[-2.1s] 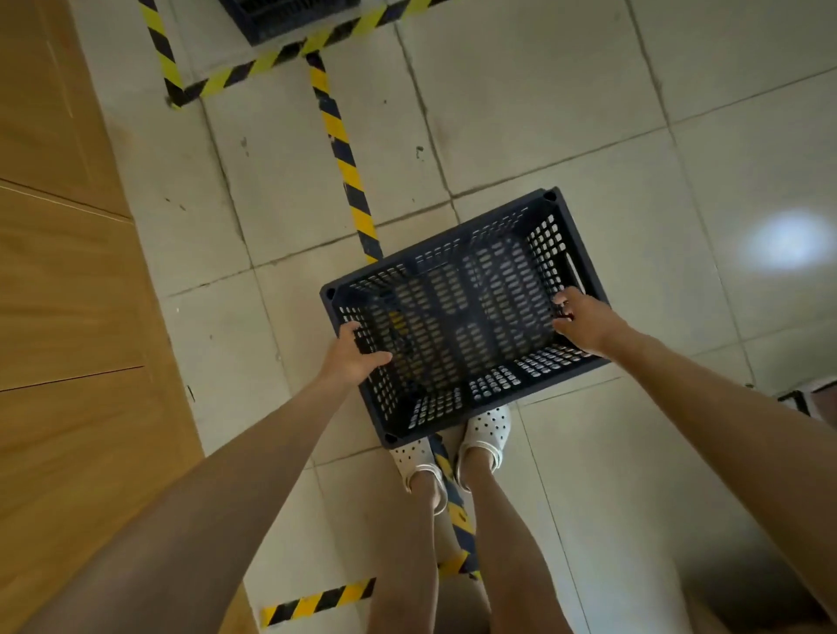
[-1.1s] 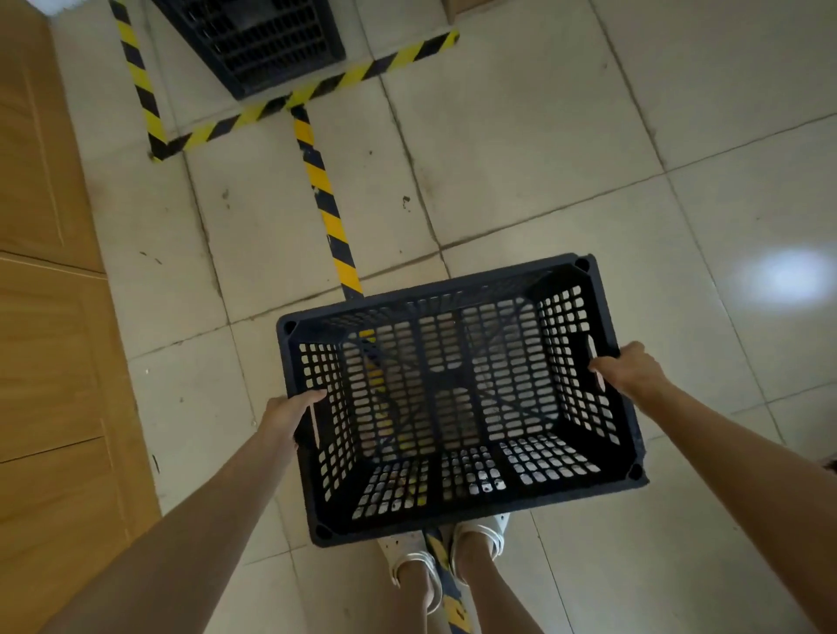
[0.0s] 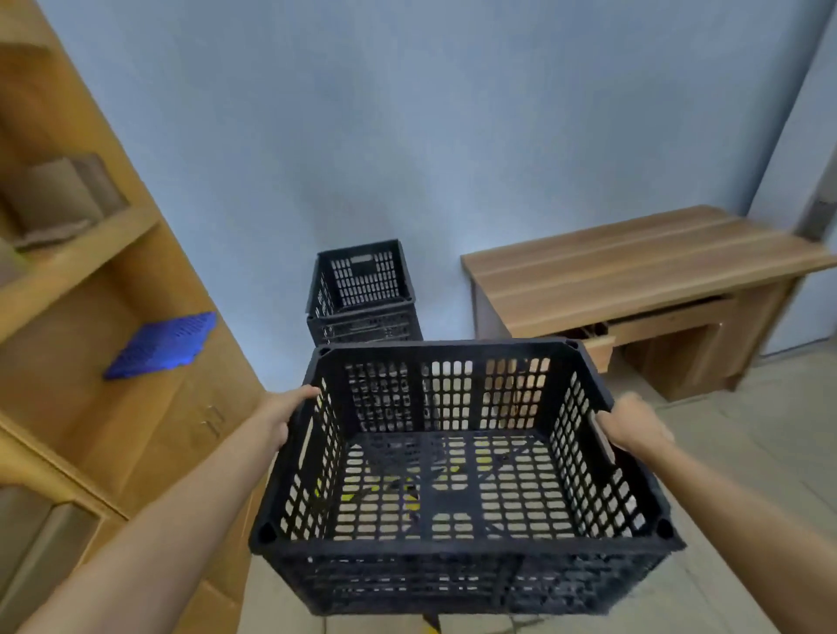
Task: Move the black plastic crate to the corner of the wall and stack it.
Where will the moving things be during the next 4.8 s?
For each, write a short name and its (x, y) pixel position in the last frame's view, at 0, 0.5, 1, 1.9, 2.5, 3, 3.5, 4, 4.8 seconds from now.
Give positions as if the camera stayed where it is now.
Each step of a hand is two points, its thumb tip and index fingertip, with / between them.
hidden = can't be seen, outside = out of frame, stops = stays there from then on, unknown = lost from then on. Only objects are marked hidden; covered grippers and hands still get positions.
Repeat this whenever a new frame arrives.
black plastic crate with paper label: (458, 471) (371, 343) (351, 255) (345, 230) (353, 237) (359, 234) (371, 235) (377, 229) (362, 232)
right hand: (599, 413)/(618, 419) (497, 269)/(504, 282) (445, 191)/(463, 189) (421, 187)/(434, 198) (421, 187)/(434, 175) (411, 187)/(417, 174) (407, 188)/(413, 176) (412, 188)/(415, 178) (398, 199)/(401, 199)

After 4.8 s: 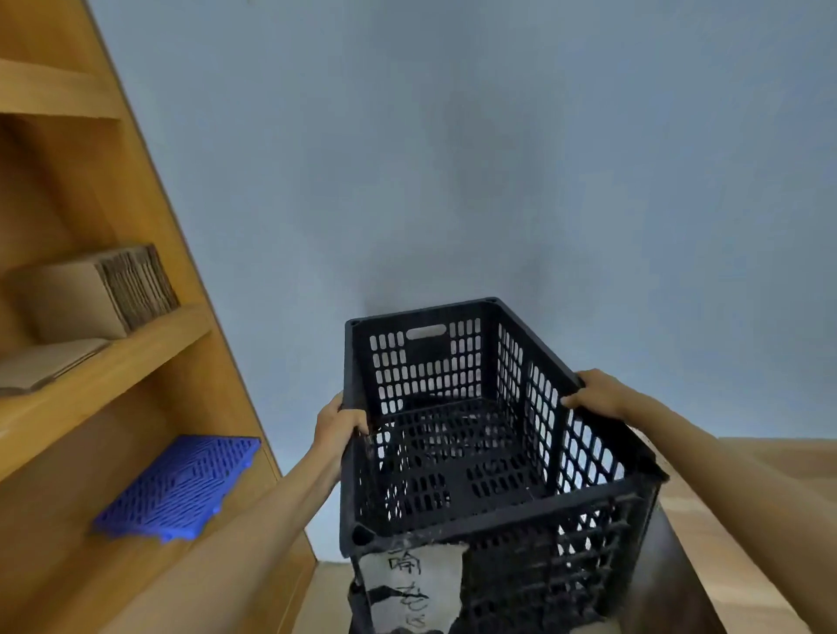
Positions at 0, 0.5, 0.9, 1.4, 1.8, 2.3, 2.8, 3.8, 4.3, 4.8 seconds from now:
black plastic crate with paper label: (484, 471) (454, 457) (442, 451) (449, 451) (455, 453) (459, 453) (469, 469) (489, 462) (488, 460) (481, 462)
left hand: (362, 438)/(372, 403) (355, 401)/(371, 378) (356, 389)/(366, 372) (366, 403)/(356, 359) (351, 413)/(352, 361) (366, 426)/(354, 394) (559, 494)/(522, 495) (677, 490)/(609, 469) (643, 476)/(618, 474) (633, 489)/(604, 487)
right hand: (563, 403)/(567, 396) (560, 412)/(567, 410) (548, 410)/(557, 406) (552, 409)/(568, 398) (557, 406)/(569, 394) (559, 409)/(561, 397) (565, 404)/(564, 387) (606, 412)/(564, 391) (600, 423)/(589, 416) (590, 440)/(582, 424)

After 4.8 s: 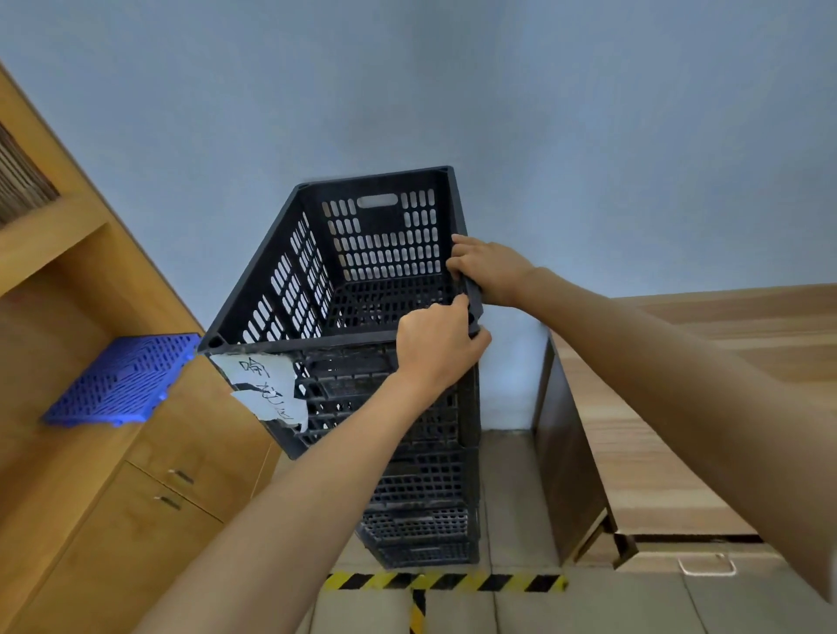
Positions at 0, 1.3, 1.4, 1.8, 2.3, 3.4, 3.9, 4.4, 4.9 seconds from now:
black plastic crate with paper label: (356, 314) (340, 359) (340, 360) (365, 362) (401, 349) (417, 340) (408, 333) (351, 295) (313, 287)
black plastic crate: (425, 477) (344, 535) (345, 543) (372, 530) (438, 503) (462, 484) (438, 477) (375, 419) (308, 409)
black plastic crate: (418, 523) (339, 596) (339, 607) (369, 597) (447, 565) (476, 538) (451, 528) (382, 460) (304, 452)
black plastic crate: (421, 552) outside outside outside (455, 603) (486, 572) (460, 563) (387, 486) (300, 480)
left hand: (481, 321)/(459, 322) (377, 415)/(382, 364) (367, 417)/(370, 380) (408, 387)/(393, 372) (446, 333)/(415, 341) (436, 329)/(410, 346) (388, 330)/(361, 339) (296, 325)/(280, 296) (253, 307)/(243, 285)
right hand: (461, 289)/(457, 276) (415, 358)/(425, 335) (405, 362)/(414, 341) (423, 363)/(435, 316) (459, 316)/(489, 298) (452, 315)/(485, 296) (411, 318)/(455, 300) (346, 314)/(363, 285) (299, 296)/(326, 278)

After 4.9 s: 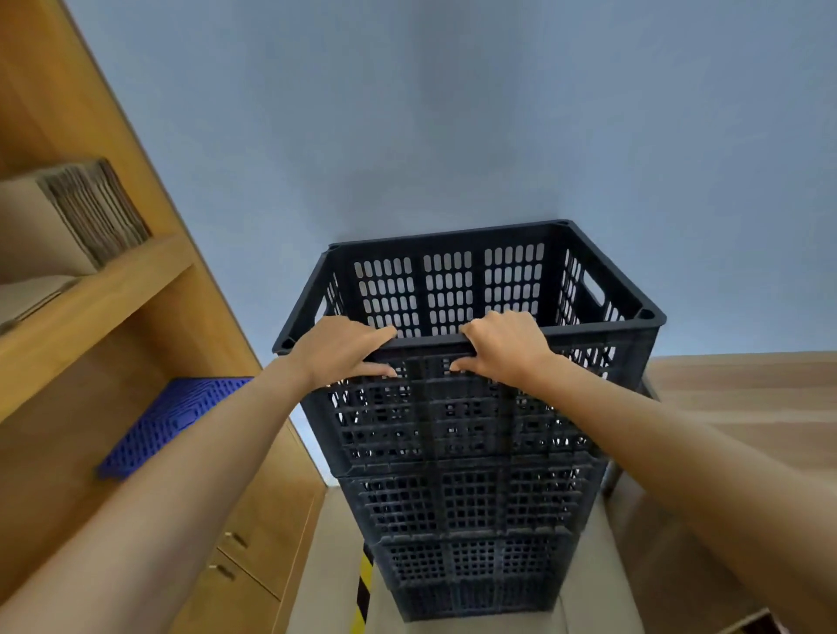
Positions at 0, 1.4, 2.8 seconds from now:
black plastic crate with paper label: (464, 350) (455, 339) (442, 341)
black plastic crate: (468, 499) (441, 476) (430, 482)
black plastic crate: (473, 558) (437, 525) (423, 539)
black plastic crate: (476, 599) (433, 559) (417, 577)
left hand: (397, 372)/(379, 344) (407, 356)/(394, 337) (383, 348)/(370, 324)
right hand: (449, 360)/(482, 342) (454, 354)/(485, 334) (430, 349)/(456, 322)

